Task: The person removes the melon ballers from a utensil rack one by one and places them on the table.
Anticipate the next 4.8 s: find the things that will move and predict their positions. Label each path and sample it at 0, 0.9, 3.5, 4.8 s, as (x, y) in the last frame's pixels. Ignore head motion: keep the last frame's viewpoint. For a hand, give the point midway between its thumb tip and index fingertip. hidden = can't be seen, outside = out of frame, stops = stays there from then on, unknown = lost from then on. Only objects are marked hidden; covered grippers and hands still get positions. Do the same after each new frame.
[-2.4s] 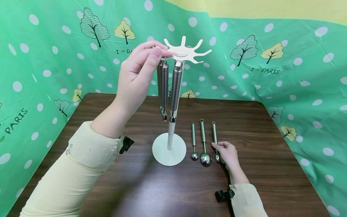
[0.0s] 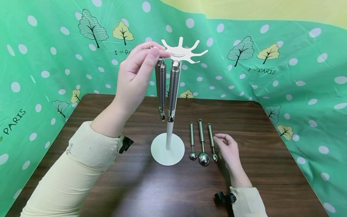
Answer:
right hand: (221, 137) (214, 136) (187, 109) (175, 112)

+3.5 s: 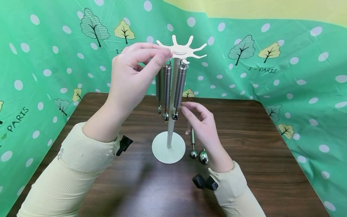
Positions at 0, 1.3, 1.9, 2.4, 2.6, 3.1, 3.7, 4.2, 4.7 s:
oval steel melon baller: (179, 90) (179, 90) (179, 90) (181, 91) (181, 91) (185, 91) (198, 90) (208, 102) (211, 112)
left hand: (173, 54) (167, 50) stops
right hand: (188, 108) (176, 111) (184, 113) (177, 118) (179, 117) (180, 115) (187, 116) (197, 123) (203, 131)

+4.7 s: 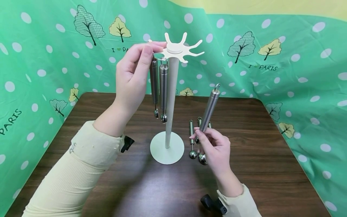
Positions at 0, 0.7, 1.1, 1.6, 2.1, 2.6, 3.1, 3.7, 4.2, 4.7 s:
oval steel melon baller: (209, 113) (208, 119) (207, 121) (211, 125) (213, 126) (214, 127) (221, 134) (223, 139) (227, 142) (226, 144)
right hand: (201, 132) (203, 137) (203, 140) (208, 143) (213, 142) (217, 144) (225, 148) (230, 151) (234, 152) (233, 153)

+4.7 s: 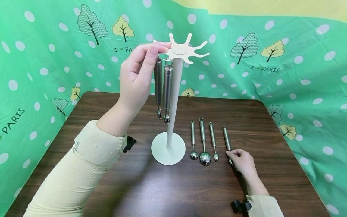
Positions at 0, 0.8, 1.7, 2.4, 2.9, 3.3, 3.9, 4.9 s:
left hand: (165, 50) (165, 48) (165, 48) (167, 48) (173, 45) (172, 46) (173, 50) (173, 49)
right hand: (234, 154) (234, 155) (234, 154) (231, 145) (230, 138) (226, 131) (216, 118) (200, 92)

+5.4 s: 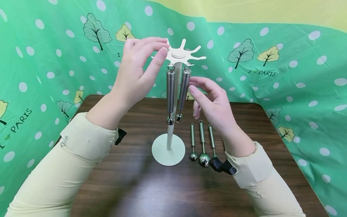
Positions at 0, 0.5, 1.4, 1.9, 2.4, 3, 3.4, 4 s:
steel melon baller: (184, 91) (184, 92) (195, 93) (212, 100) (217, 106) (210, 115) (202, 118) (203, 123)
left hand: (171, 50) (165, 50) (164, 51) stops
right hand: (196, 84) (191, 91) (196, 94) (213, 97) (220, 104) (213, 112) (206, 117) (206, 120)

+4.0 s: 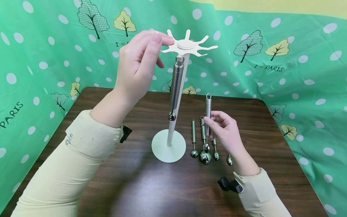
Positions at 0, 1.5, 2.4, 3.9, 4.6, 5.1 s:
steel melon baller: (208, 122) (245, 140) (240, 148) (248, 160) stops
right hand: (211, 118) (245, 130) (242, 138) (246, 138) (229, 128) (220, 123)

